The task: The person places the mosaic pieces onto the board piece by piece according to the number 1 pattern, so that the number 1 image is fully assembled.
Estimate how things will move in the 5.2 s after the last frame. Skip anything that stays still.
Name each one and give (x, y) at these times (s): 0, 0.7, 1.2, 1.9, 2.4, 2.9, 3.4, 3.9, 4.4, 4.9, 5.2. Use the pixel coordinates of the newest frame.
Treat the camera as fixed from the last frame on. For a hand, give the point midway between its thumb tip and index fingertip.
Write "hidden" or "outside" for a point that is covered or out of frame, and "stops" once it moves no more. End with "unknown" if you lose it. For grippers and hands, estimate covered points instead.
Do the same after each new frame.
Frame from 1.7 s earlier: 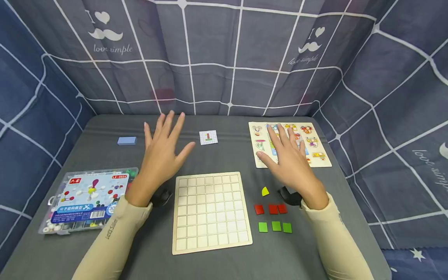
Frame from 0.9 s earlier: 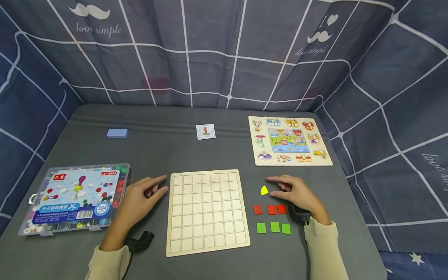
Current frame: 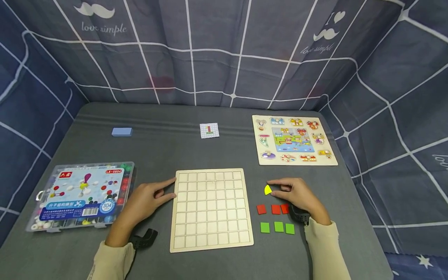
yellow quarter-circle mosaic piece: (267, 190) (267, 190) (268, 188) (265, 183) (247, 184) (234, 178) (215, 181) (202, 182) (201, 185) stops
right hand: (269, 190) (268, 191) (269, 190) (266, 186) (247, 187) (235, 181) (214, 183) (201, 183) (199, 186) stops

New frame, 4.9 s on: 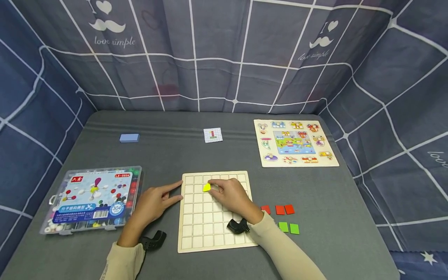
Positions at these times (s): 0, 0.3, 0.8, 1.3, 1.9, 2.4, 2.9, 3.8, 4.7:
right hand: (205, 188) (206, 189) (206, 189) (205, 188) (213, 184) (236, 196) (268, 207) (288, 212) (291, 212)

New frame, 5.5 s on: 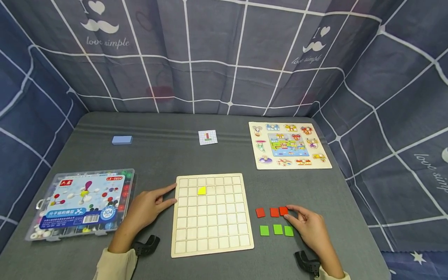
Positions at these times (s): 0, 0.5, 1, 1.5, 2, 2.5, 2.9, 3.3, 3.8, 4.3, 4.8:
red square mosaic piece: (283, 211) (281, 209) (273, 202) (257, 194) (250, 189) (242, 187) (236, 185) (231, 185) (224, 187) (218, 190) (213, 190)
right hand: (286, 215) (283, 212) (274, 205) (257, 197) (251, 193) (242, 191) (237, 187) (231, 187) (224, 189) (217, 193) (212, 193)

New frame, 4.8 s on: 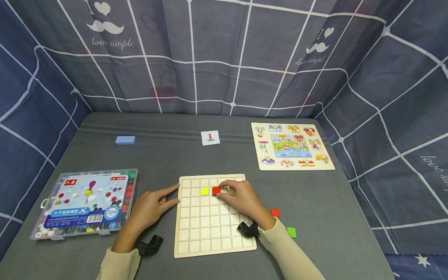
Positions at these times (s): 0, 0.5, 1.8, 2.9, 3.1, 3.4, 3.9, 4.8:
right hand: (215, 194) (213, 193) (214, 192) (268, 201) (272, 210) (276, 215) stops

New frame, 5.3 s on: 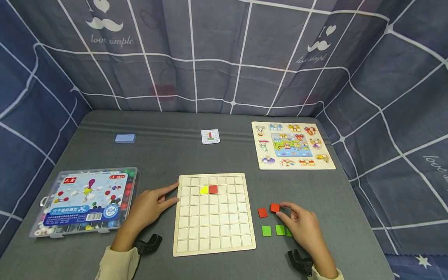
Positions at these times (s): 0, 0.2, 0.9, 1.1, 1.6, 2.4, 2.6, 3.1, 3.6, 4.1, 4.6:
red square mosaic piece: (275, 208) (270, 206) (245, 198) (240, 197) (228, 199) (217, 201) (216, 201) stops
right hand: (277, 213) (272, 211) (246, 202) (241, 201) (228, 201) (217, 203) (216, 204) (214, 202) (213, 201) (214, 201) (218, 202)

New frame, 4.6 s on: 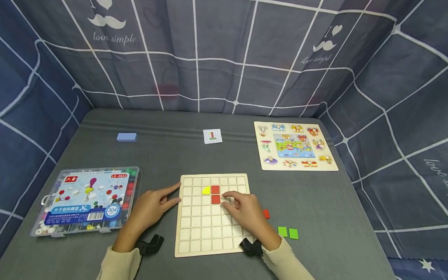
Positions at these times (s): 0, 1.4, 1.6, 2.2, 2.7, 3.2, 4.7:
red square mosaic piece: (266, 214) (266, 214) (266, 214) (265, 214) (263, 214) (260, 212) (230, 209)
right hand: (220, 203) (266, 215) (266, 216) (265, 217) (264, 220) (260, 219) (231, 214)

